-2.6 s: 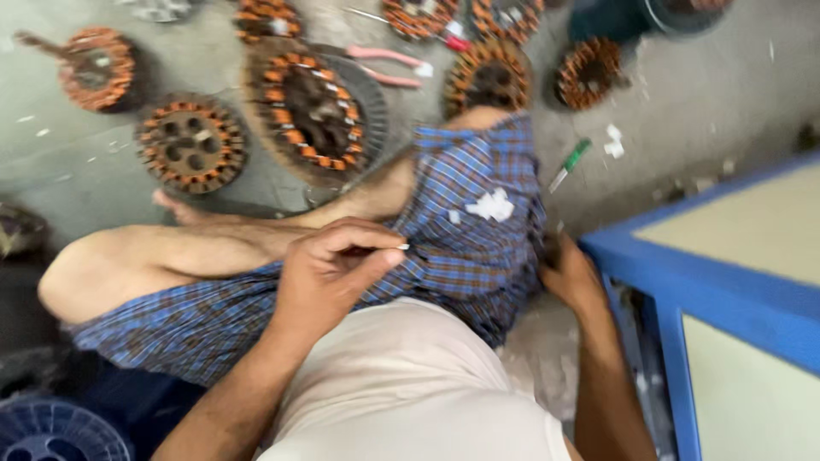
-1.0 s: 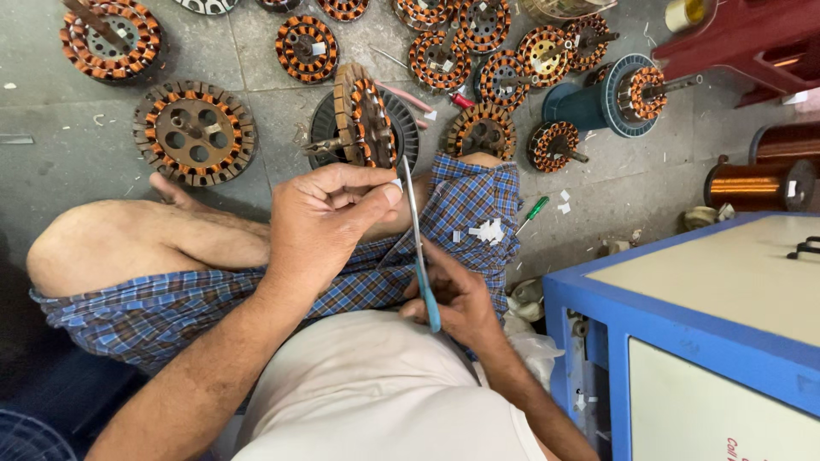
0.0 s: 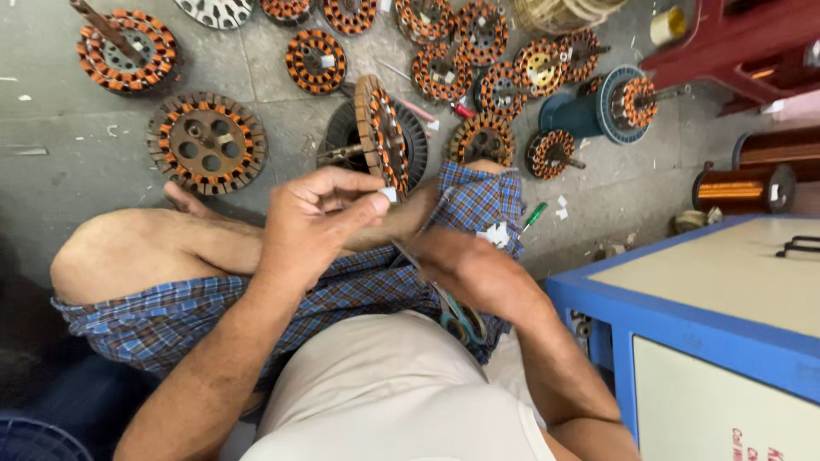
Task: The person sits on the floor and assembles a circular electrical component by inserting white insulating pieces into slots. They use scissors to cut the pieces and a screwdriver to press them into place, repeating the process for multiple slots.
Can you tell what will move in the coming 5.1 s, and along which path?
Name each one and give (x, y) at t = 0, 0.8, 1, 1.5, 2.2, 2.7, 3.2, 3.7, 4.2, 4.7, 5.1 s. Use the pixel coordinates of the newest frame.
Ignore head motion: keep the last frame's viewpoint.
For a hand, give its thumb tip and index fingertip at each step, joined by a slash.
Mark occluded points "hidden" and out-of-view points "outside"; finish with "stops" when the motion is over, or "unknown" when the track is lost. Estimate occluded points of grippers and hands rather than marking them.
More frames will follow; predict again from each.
large copper-wound fan stator: (382, 133) (367, 151) (367, 148) (361, 151) (361, 156) (360, 157) (360, 159) (361, 157) (363, 151) stops
small white insulating piece: (388, 195) (383, 162) (381, 158) (375, 160) (373, 163) (373, 164) (375, 164) (376, 165) (375, 164) (375, 161) hidden
left hand: (381, 200)/(380, 181) (352, 168)/(338, 93) (360, 175)/(346, 100) (359, 174)/(344, 103) (361, 173)/(346, 104) (359, 175)/(346, 106) (361, 176)/(346, 107) (357, 171)/(340, 105) (361, 168)/(355, 153) stops
right hand: (422, 277)/(410, 248) (392, 173)/(389, 154) (391, 170)/(386, 152) (386, 171)/(381, 155) (386, 171)/(380, 156) (384, 171)/(380, 155) (382, 168)/(381, 152) (385, 165)/(379, 153) (384, 164)/(379, 154) (385, 159)/(383, 152) (383, 156)/(374, 150)

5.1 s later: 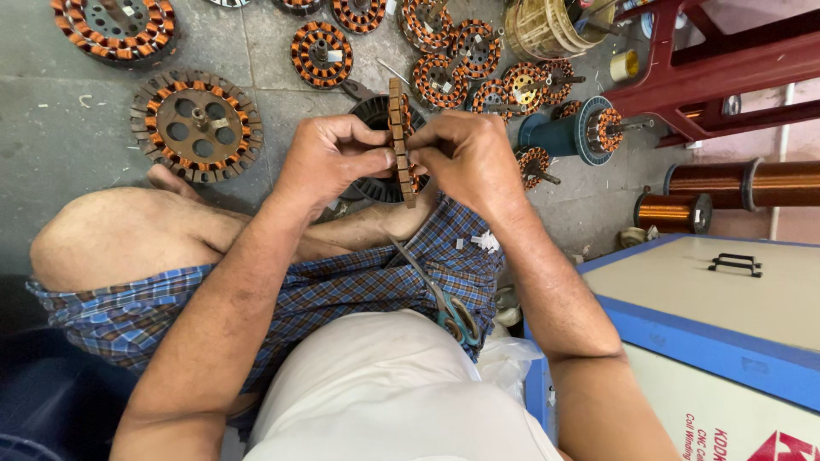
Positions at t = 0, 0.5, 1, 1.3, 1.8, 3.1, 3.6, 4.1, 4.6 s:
large copper-wound fan stator: (401, 141) (393, 139) (391, 137) (392, 141) (422, 146) (423, 131) (412, 141) (408, 139) (402, 141)
green-handled screwdriver: hidden hidden hidden hidden hidden (514, 235) (592, 202) (501, 179) (469, 200)
left hand: (389, 154)/(388, 143) (382, 150)/(375, 135) (384, 147)/(373, 136) (383, 146)/(374, 132) (386, 133)/(376, 83) (395, 141)/(402, 73) (397, 165)/(404, 85) (396, 160)/(400, 82) (392, 161)/(398, 88)
right hand: (421, 151)/(415, 143) (410, 146)/(410, 138) (404, 147)/(407, 137) (396, 148)/(405, 133) (486, 227)/(485, 219) (510, 232)/(511, 231) (562, 207)/(581, 201) (449, 172)/(491, 159) (427, 178)/(452, 180)

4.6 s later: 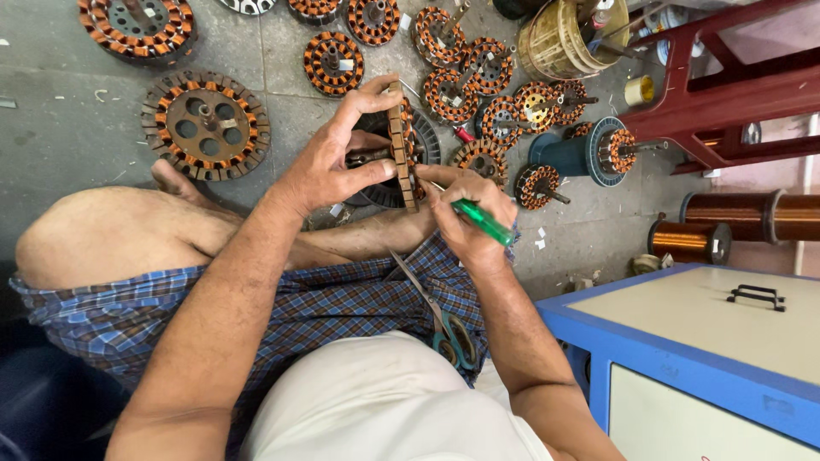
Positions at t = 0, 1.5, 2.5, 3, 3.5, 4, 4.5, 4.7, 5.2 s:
large copper-wound fan stator: (402, 151) (410, 141) (411, 144) (410, 142) (414, 135) stops
green-handled screwdriver: (469, 211) (478, 137) (487, 130) (477, 136) (435, 302) (454, 298) (454, 298) (450, 295) (442, 288)
small white insulating piece: hidden hidden hidden hidden (465, 254) (467, 254) (460, 256) (443, 283) (425, 269)
left hand: (391, 170)/(399, 98) (422, 205)/(397, 155) (426, 200)/(393, 167) (423, 200)/(389, 168) (416, 179)/(393, 136) (371, 128)/(358, 109) (408, 224)/(403, 212) (439, 281)/(443, 278) (421, 271)/(421, 266)
right hand: (427, 189)/(452, 191) (435, 148)/(465, 122) (439, 149)/(472, 122) (433, 152)/(461, 130) (463, 317)/(454, 306) (473, 264)/(474, 251) (468, 262)/(478, 259) (450, 282)/(461, 279) (452, 298)/(452, 282)

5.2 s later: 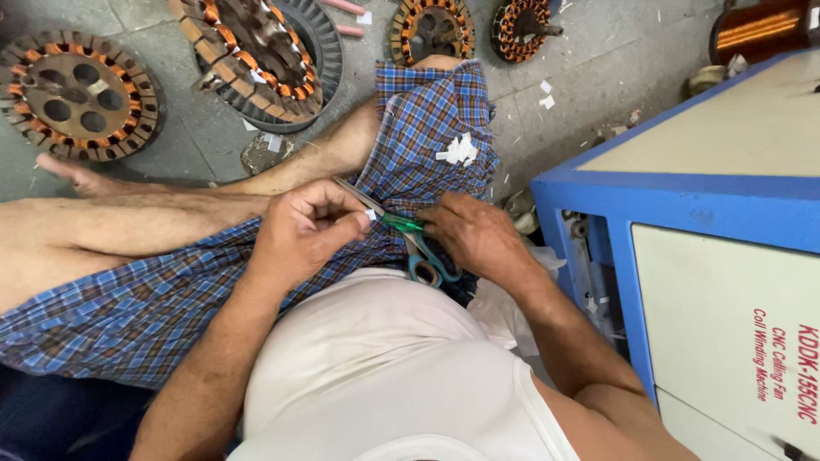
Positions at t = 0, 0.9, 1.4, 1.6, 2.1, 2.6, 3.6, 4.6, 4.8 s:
blue-handled scissors: (407, 234) (407, 234) (407, 234) (407, 234) (411, 241) (421, 244) (387, 234) (418, 257) (424, 259)
green-handled screwdriver: (407, 225) hidden hidden hidden (422, 212) stops
small white insulating piece: (370, 215) (382, 217) (379, 210) (378, 207) (366, 200) (341, 171) (332, 158) (281, 147) (291, 140)
left hand: (364, 220)/(363, 215) (372, 226)/(370, 214) (368, 228)/(361, 217) (371, 223)/(367, 207) (361, 210)/(361, 198) (337, 183)/(335, 165) (328, 170)/(327, 155) (270, 159)/(264, 141) (275, 151)/(274, 135)
right hand: (427, 231)/(421, 212) (395, 232)/(396, 210) (386, 216)/(382, 204) (392, 208)/(397, 205) (421, 256)/(421, 247) (447, 283)/(422, 237) (399, 301)/(392, 228) (463, 275)/(422, 251) (456, 283)/(432, 260)

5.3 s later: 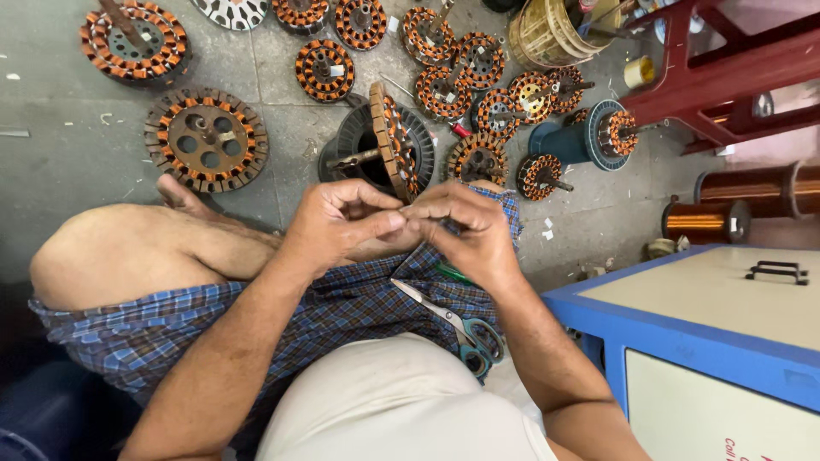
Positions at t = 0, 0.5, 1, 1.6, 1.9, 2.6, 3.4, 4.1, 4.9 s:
large copper-wound fan stator: (393, 141) (388, 144) (386, 146) (384, 148) (382, 148) (383, 152) (380, 150) (375, 141) (382, 145)
small white insulating piece: (405, 213) (407, 161) (404, 160) (400, 158) hidden hidden hidden (393, 154) (396, 159)
left hand: (395, 219)/(397, 209) (380, 164)/(368, 92) (382, 170)/(371, 97) (383, 170)/(370, 97) (381, 168)/(370, 98) (383, 167)/(372, 101) (385, 175)/(369, 100) (377, 163)/(360, 104) (380, 168)/(376, 152)
right hand: (411, 226)/(411, 213) (413, 171)/(413, 152) (412, 168)/(415, 158) (410, 167)/(410, 157) (410, 169)/(407, 156) (410, 165)/(405, 150) (404, 164)/(403, 150) (404, 160)/(397, 149) (408, 157)/(406, 152)

